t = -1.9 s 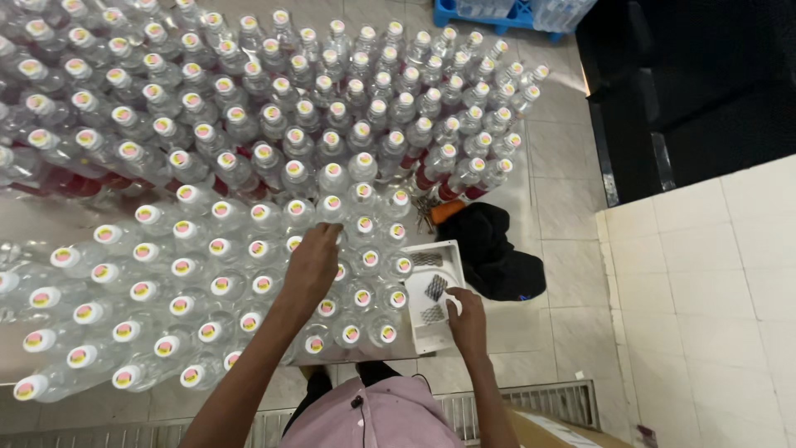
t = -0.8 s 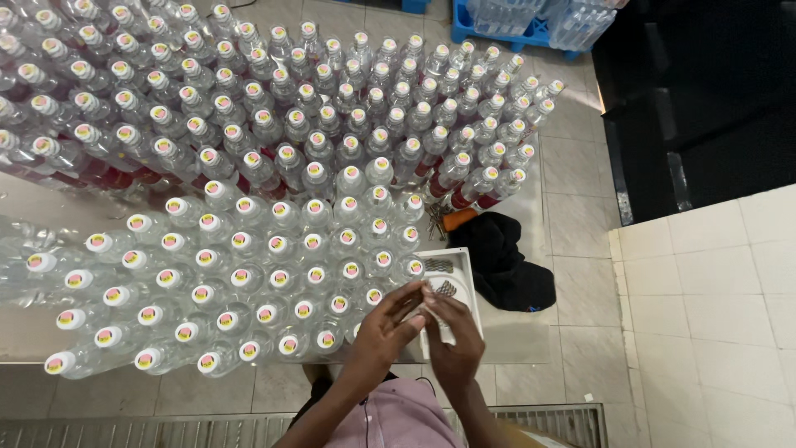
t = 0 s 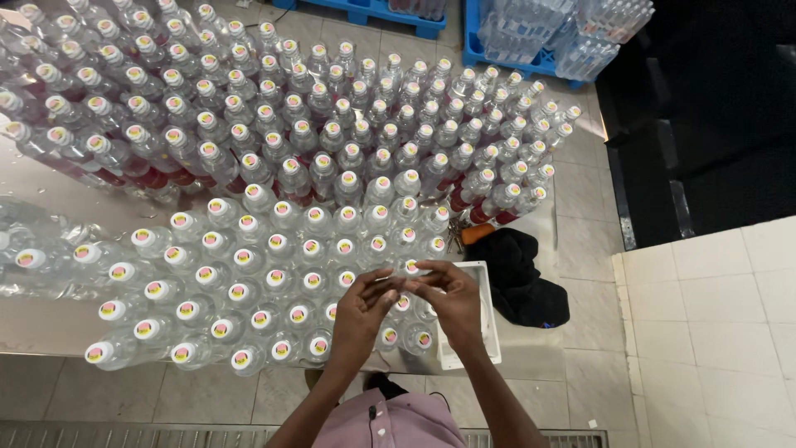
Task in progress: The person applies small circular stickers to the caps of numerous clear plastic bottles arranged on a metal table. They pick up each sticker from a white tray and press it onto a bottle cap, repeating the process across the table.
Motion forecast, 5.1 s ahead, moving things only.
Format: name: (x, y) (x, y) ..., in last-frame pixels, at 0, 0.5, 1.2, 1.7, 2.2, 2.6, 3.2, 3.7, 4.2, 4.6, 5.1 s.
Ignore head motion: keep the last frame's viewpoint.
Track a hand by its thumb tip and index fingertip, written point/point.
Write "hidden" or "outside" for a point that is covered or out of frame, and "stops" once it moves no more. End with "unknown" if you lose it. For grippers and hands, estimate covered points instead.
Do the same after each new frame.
clear plastic cap seal: (402, 281) (367, 199) (378, 201) hidden hidden hidden hidden hidden hidden hidden hidden
clear plastic cap seal: hidden hidden hidden hidden (465, 302) (479, 278) (429, 255) (424, 192) (404, 160) (411, 168) (413, 176)
left hand: (397, 302)/(392, 278) (364, 230)/(347, 201) (381, 227)/(390, 197) (374, 229)/(388, 207) (381, 226)/(386, 201) (463, 285)/(464, 270) (426, 266)/(418, 248) (397, 235)/(391, 213) (405, 177)/(383, 148) (411, 181)/(415, 142) (414, 185)/(423, 175)
right hand: (409, 292)/(418, 273) (377, 199)/(372, 187) (463, 241)/(461, 231) (456, 312)/(455, 298) (467, 309)/(466, 300) (494, 290)/(497, 282) (428, 268)/(441, 244) (426, 201)/(434, 187) (414, 169)/(409, 160) (419, 183)/(415, 173) (437, 232)/(440, 203)

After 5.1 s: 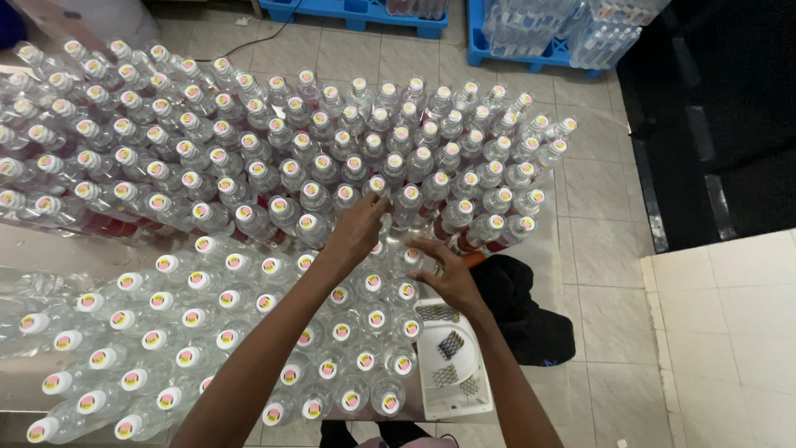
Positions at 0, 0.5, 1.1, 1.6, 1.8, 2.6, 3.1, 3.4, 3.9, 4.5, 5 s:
clear plastic cap seal: hidden hidden (454, 348) (452, 348) (452, 347) (453, 345) (335, 316) (336, 262) (336, 210) (344, 214) (345, 224)
left hand: (384, 226)/(394, 214) (380, 235)/(395, 203) (338, 281)/(333, 250) (285, 377)/(285, 345) (270, 388)/(273, 354) (272, 405)/(280, 380) (333, 334)/(326, 314) (338, 280)/(326, 263) (343, 226)/(328, 209) (346, 229)/(344, 214) (356, 240)/(347, 224)
right hand: (406, 283)/(410, 248) (411, 282)/(422, 245) (450, 353)/(463, 343) (449, 354)/(456, 352) (446, 355)/(462, 351) (452, 352)/(456, 348) (337, 333)/(335, 325) (342, 276)/(345, 258) (348, 225)/(345, 209) (355, 221)/(345, 208) (362, 240)/(357, 225)

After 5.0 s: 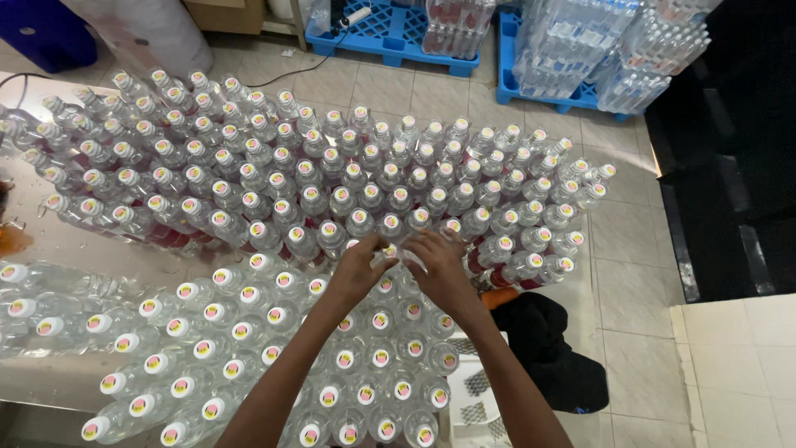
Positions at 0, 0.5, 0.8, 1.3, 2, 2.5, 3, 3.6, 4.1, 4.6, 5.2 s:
clear plastic cap seal: hidden hidden (481, 382) (475, 384) (502, 392) (363, 397) (331, 362) (335, 237) (342, 236) (349, 242) hidden
left hand: (398, 268)/(389, 251) (387, 269)/(392, 251) (394, 268)/(387, 243) (337, 334)/(329, 304) (271, 414)/(274, 386) (352, 423)/(359, 382) (325, 376)/(336, 363) (333, 264)/(325, 233) (343, 260)/(337, 230) (347, 266)/(344, 234) (354, 264)/(362, 242)
right hand: (405, 269)/(401, 253) (504, 392)/(501, 380) (473, 391)/(482, 380) (476, 389)/(474, 388) (504, 397)/(506, 391) (353, 422)/(348, 406) (329, 375)/(334, 348) (337, 242)/(333, 229) (346, 238)/(343, 232) (359, 247)/(355, 237) (383, 275)/(380, 258)

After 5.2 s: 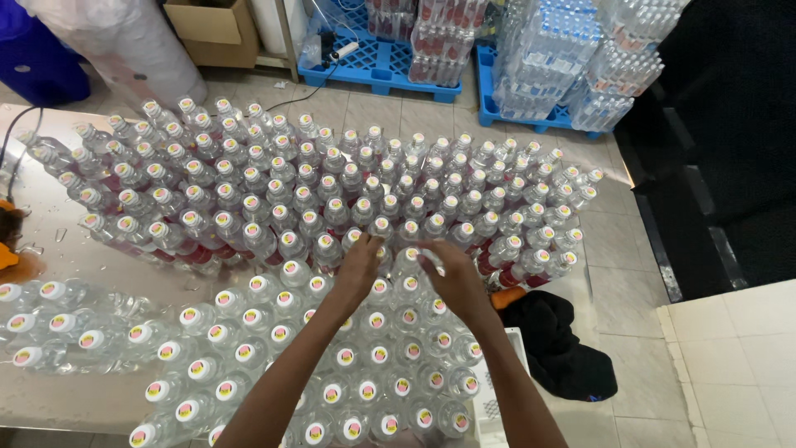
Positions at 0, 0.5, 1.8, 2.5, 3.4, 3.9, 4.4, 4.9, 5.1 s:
clear plastic cap seal: hidden hidden (522, 376) (430, 382) (341, 350) (386, 329) (364, 271) (368, 276) (372, 283)
left hand: (383, 263)/(389, 242) (386, 263)/(392, 242) (386, 274)/(384, 249) (423, 395)/(423, 377) (343, 381)/(335, 355) (390, 349)/(384, 327) (369, 284)/(368, 270) (368, 289)/(369, 270) (375, 291)/(376, 277)
right hand: (417, 267)/(413, 252) (502, 401)/(501, 384) (529, 378)/(520, 383) (435, 405)/(437, 380) (345, 364)/(347, 349) (388, 345)/(394, 323) (379, 277)/(370, 268) (378, 280)/(372, 273) (384, 287)/(376, 276)

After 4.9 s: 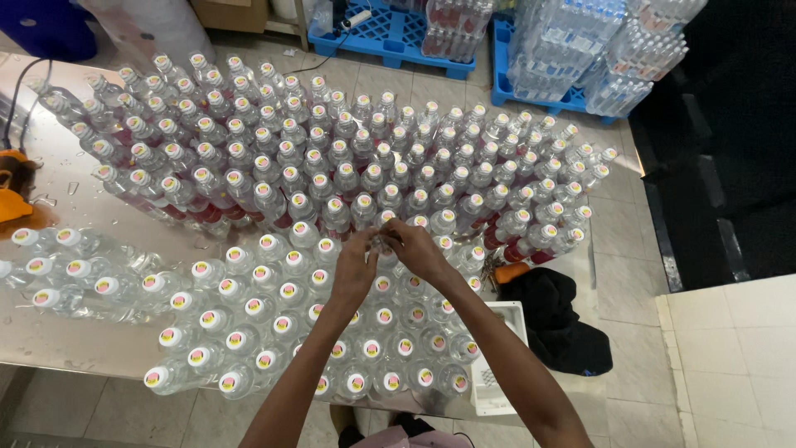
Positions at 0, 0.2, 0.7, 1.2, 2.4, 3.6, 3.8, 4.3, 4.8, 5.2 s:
clear plastic cap seal: hidden hidden hidden (501, 350) (516, 359) (414, 318) (381, 276) (374, 277) (378, 282) (382, 286)
clear plastic cap seal: hidden hidden hidden hidden hidden (352, 357) (332, 338) hidden hidden hidden
left hand: (377, 254)/(378, 235) (384, 256)/(385, 242) (387, 269)/(390, 245) (384, 276)/(388, 247) (460, 394)/(465, 377) (348, 358)/(337, 359) (335, 344)/(336, 329) (375, 294)/(372, 279) (378, 298)/(376, 281) (384, 310)/(380, 290)
right hand: (387, 245)/(381, 238) (393, 253)/(386, 241) (477, 284)/(473, 275) (495, 354)/(510, 350) (531, 362)/(528, 358) (415, 332)/(418, 321) (382, 291)/(380, 277) (381, 281)/(382, 276) (386, 283)/(386, 278) (386, 304)/(389, 294)

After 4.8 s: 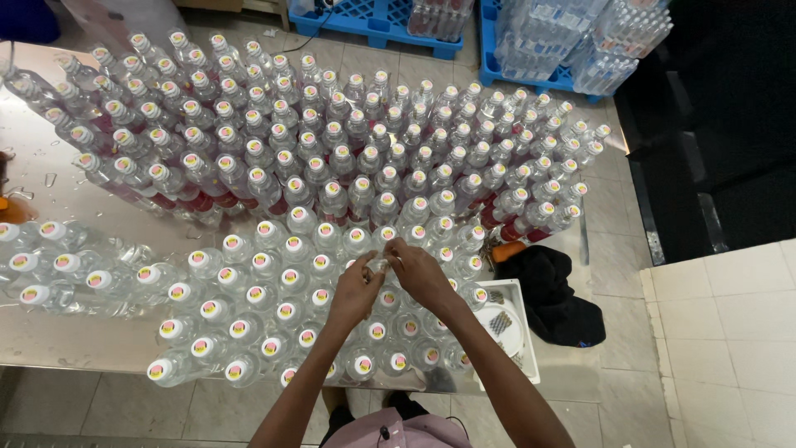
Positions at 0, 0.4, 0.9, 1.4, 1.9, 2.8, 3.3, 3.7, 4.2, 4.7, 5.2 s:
clear plastic cap seal: hidden hidden (348, 300) (363, 299) (384, 315) (376, 294) (386, 300) hidden hidden hidden hidden
clear plastic cap seal: hidden hidden hidden hidden hidden hidden hidden hidden (499, 325) (518, 322) (410, 376)
left hand: (381, 278)/(378, 262) (388, 289)/(382, 270) (347, 297)/(354, 272) (352, 312)/(347, 280) (377, 333)/(380, 311) (377, 318)/(366, 284) (384, 318)/(383, 279) (386, 316)/(392, 291) (377, 322)/(394, 297) (409, 332)/(408, 315) (401, 387)/(406, 371)
right hand: (388, 263)/(388, 258) (389, 284)/(392, 273) (388, 283)/(386, 269) (367, 306)/(366, 287) (383, 324)/(388, 304) (383, 293)/(380, 283) (389, 315)/(388, 296) (504, 316)/(502, 308) (494, 334)/(502, 323) (528, 333)/(519, 328) (421, 399)/(417, 382)

